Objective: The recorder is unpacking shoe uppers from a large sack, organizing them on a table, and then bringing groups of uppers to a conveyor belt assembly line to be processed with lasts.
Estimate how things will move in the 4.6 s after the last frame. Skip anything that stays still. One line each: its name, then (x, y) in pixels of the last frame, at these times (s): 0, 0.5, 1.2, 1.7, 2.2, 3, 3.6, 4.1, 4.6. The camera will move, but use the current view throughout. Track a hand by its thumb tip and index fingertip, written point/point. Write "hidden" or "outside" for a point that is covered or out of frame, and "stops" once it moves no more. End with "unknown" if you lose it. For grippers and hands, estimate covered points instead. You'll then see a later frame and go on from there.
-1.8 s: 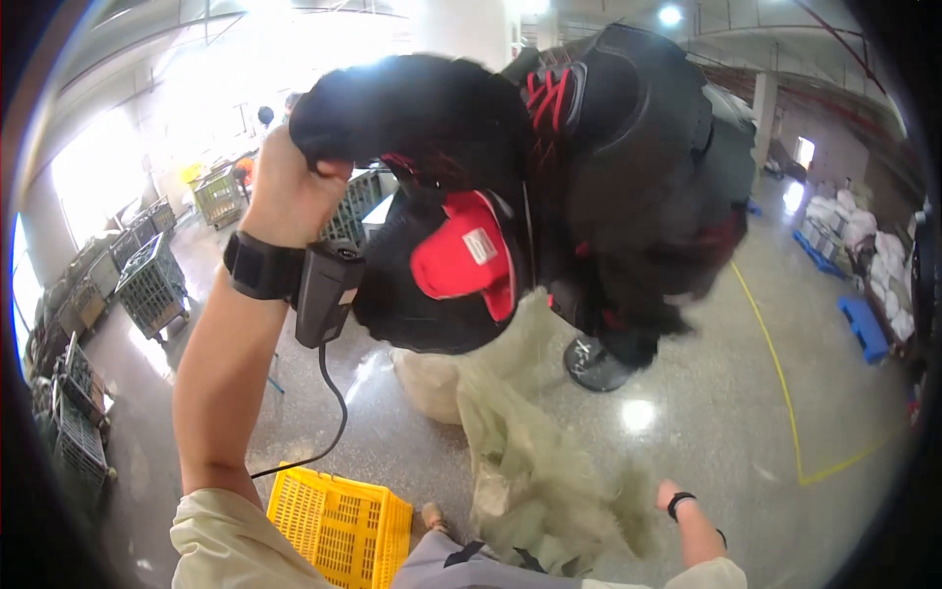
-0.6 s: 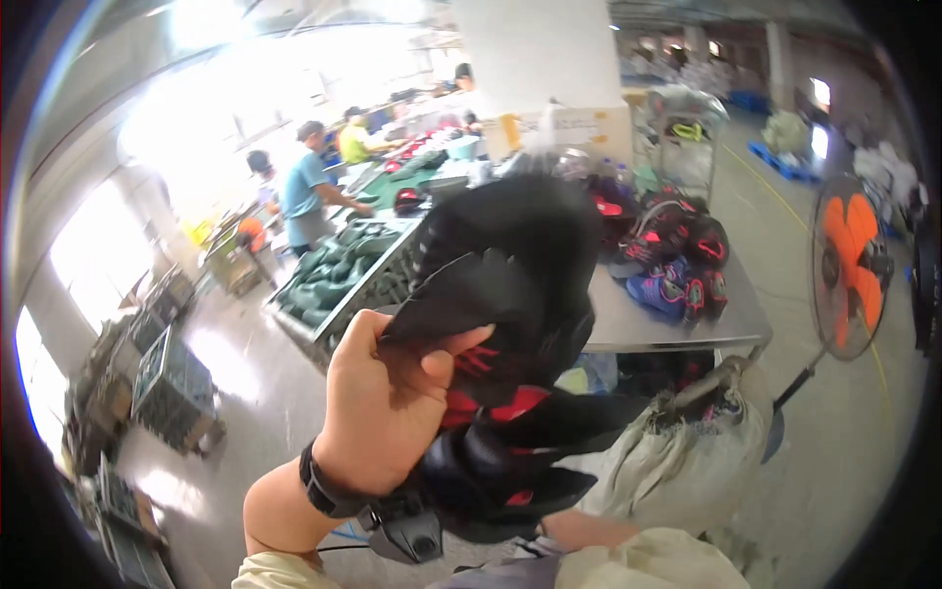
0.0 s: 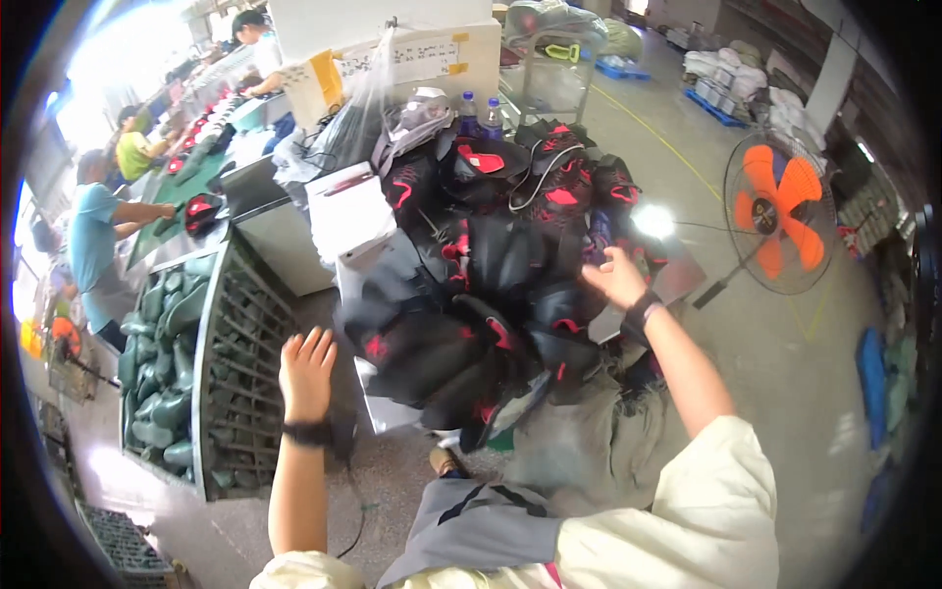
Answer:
bundle of black and red shoe uppers: (471, 331) (468, 290) (466, 268) (464, 270) (481, 252) (466, 273) (449, 275) (444, 272) (445, 254)
white tie string: hidden hidden hidden hidden hidden (478, 252) (478, 252) (469, 280) (488, 253)
left hand: (289, 344)/(303, 330) (480, 420)/(488, 367) (380, 283)/(389, 274) (419, 230)/(433, 211) (458, 230)/(462, 224) (430, 276)/(427, 259) (451, 290)/(450, 286) (450, 273)/(452, 270) (483, 269)/(479, 259)
right hand: (589, 276)/(608, 249) (513, 335)/(526, 312) (471, 383)/(455, 362) (488, 234)/(473, 206) (538, 261)/(525, 241) (501, 218)/(501, 218) (500, 256)/(472, 249) (469, 264)/(455, 264) (471, 158)/(486, 160)

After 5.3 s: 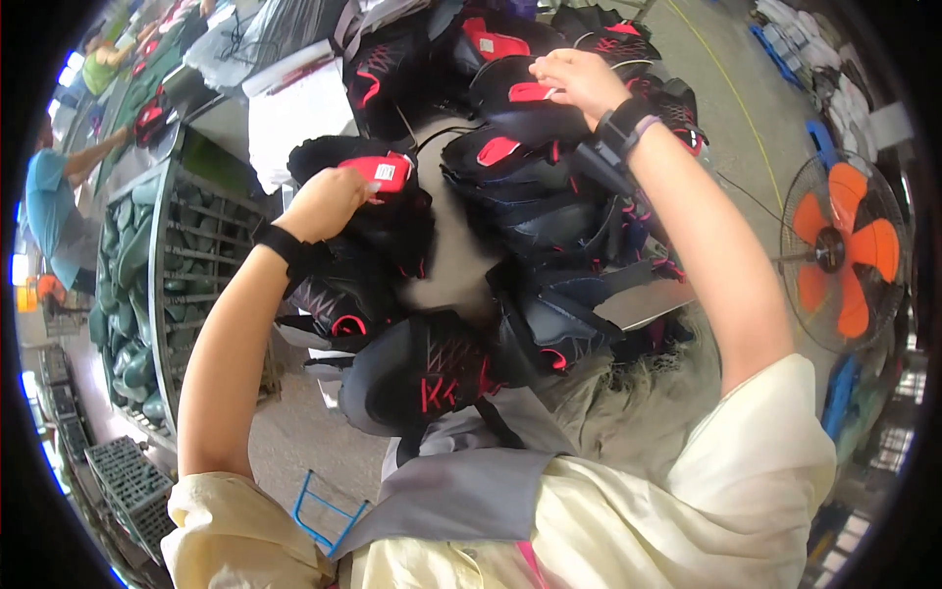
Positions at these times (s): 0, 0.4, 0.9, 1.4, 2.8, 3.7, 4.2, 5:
bundle of black and red shoe uppers: (375, 280) (356, 290) (295, 326) (258, 322) (101, 473) (57, 385) (55, 309) hidden
stack of black and red shoe uppers: (523, 169) (487, 158) (487, 158) (487, 158) hidden hidden hidden hidden
left hand: (373, 188)/(358, 193) (348, 209)/(346, 209) (209, 309)/(219, 307) (167, 357)/(188, 361) (132, 512)/(133, 505) (74, 418)/(73, 414) (53, 321)/(54, 319) unknown
right hand: (541, 57)/(536, 68) (500, 340)/(482, 309) (474, 342)/(478, 326) (316, 188)/(341, 183) (83, 423)/(88, 428) (50, 359)/(52, 360) (61, 289)/(64, 294) unknown

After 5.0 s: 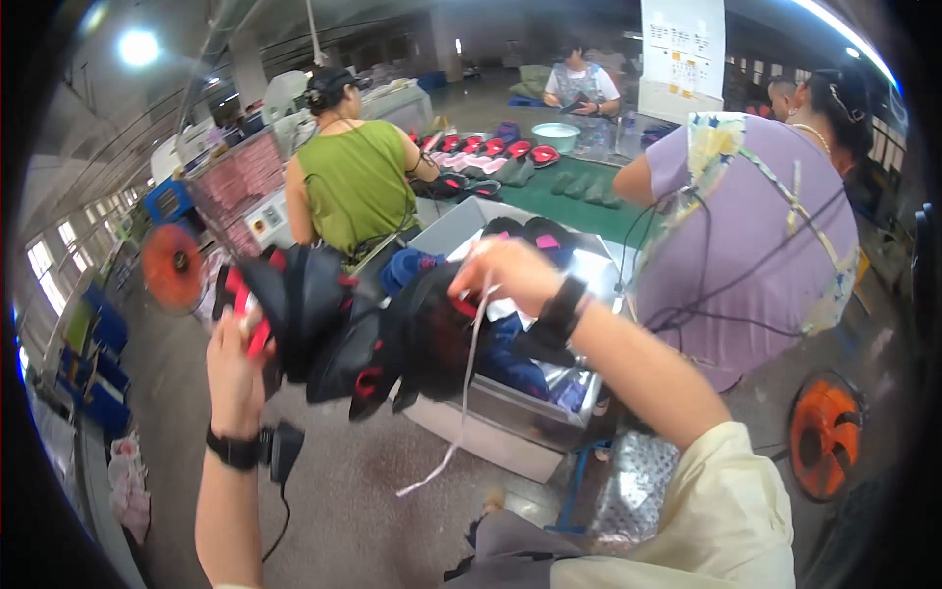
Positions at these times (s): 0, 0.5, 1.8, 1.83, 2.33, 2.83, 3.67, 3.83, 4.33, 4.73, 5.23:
bundle of black and red shoe uppers: (361, 331) (461, 168) (501, 153) (504, 153) (514, 174) (522, 219) (522, 245) (524, 258) stops
white tie string: (468, 383) (530, 230) (576, 178) (576, 182) (535, 186) (585, 289) (581, 134) (647, 211) outside hidden hidden
stack of navy and pink shoe uppers: (530, 240) hidden (523, 278) (520, 293) (467, 309) (467, 309) (467, 309) (467, 309) (467, 309) (467, 309) hidden
left hand: (233, 311)/(253, 319) (491, 171)/(495, 170) (527, 300)/(527, 302) (522, 308)/(521, 310) (507, 183)/(501, 157) (491, 291)/(533, 278) (543, 289)/(571, 281) (549, 291)/(579, 273) (521, 218)/(531, 193) outside unknown
right hand: (481, 249)/(475, 274) (511, 174)/(512, 170) (584, 117)/(585, 130) (584, 117)/(585, 129) (540, 175)/(537, 186) (588, 279)/(580, 288) (570, 81)/(565, 91) (595, 209)/(603, 237) unknown

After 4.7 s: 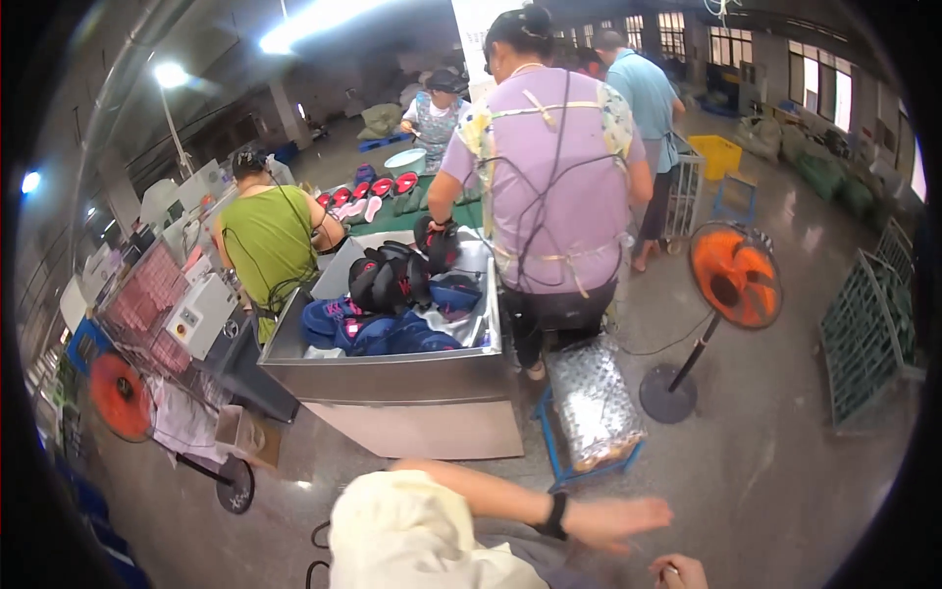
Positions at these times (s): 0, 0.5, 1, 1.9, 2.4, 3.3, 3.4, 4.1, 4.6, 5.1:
small stack of black and red shoe uppers: hidden hidden hidden (647, 181) (647, 181) (647, 181) (647, 181) (644, 190) (666, 125) (627, 109)
black and red shoe upper: hidden hidden hidden (678, 188) (678, 188) (678, 188) (678, 188) (678, 192) (671, 130) (623, 94)
white tie string: (738, 485) (831, 427) (840, 340) (796, 190) (748, 155) (666, 168) (659, 169) (639, 189) hidden hidden
left hand: (634, 543)/(665, 524) (834, 398)/(834, 411) (823, 311)/(822, 316) (791, 198)/(794, 201) (748, 156)/(748, 154) (661, 169)/(660, 170) (659, 170)/(656, 171) (646, 190)/(640, 189) (667, 127)/(663, 124) (627, 104)/(622, 103)
right hand: (671, 566)/(660, 565) (831, 435)/(815, 437) (854, 358)/(851, 363) (799, 182)/(799, 187) (748, 154)/(747, 157) (698, 166)/(699, 169) (692, 170)/(692, 173) (676, 195)/(674, 198) (673, 123)/(669, 127) (629, 98)/(628, 97)

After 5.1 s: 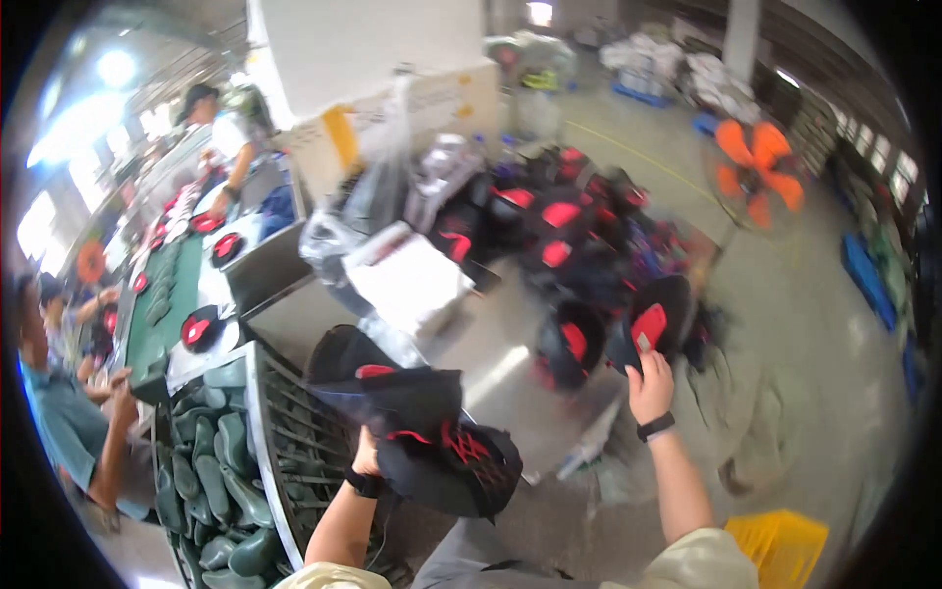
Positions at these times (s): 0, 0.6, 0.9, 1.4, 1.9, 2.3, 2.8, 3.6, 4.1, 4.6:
small stack of black and red shoe uppers: (419, 427) (164, 293) (179, 296) (192, 293) (188, 295) (188, 295) (188, 295) (206, 318) (201, 322) (167, 304)
black and red shoe upper: (651, 324) (375, 214) (264, 189) (202, 223) (234, 215) (226, 203) (223, 240) (211, 239) (195, 237) (175, 233)
black and red shoe upper: hidden hidden hidden (213, 256) (239, 255) (256, 262) (236, 265) stops
white tie string: hidden hidden hidden (173, 289) (221, 297) (227, 292) (236, 287) hidden hidden hidden
left hand: (406, 425)/(405, 397) (161, 290)/(150, 291) (173, 301)/(163, 292) (197, 276)/(202, 264) (245, 263)/(244, 251) (238, 266)/(239, 271) (236, 276)/(243, 282) (210, 336)/(215, 337) (206, 345)/(197, 346) (176, 336)/(164, 333)
right hand: (633, 367)/(643, 357) (401, 255)/(390, 244) (258, 220)/(262, 212) (222, 230)/(214, 226) (238, 233)/(230, 229) (240, 189)/(233, 188) (248, 260)/(244, 261) (228, 251)/(230, 254) (219, 265)/(203, 254) (198, 291)/(185, 287)

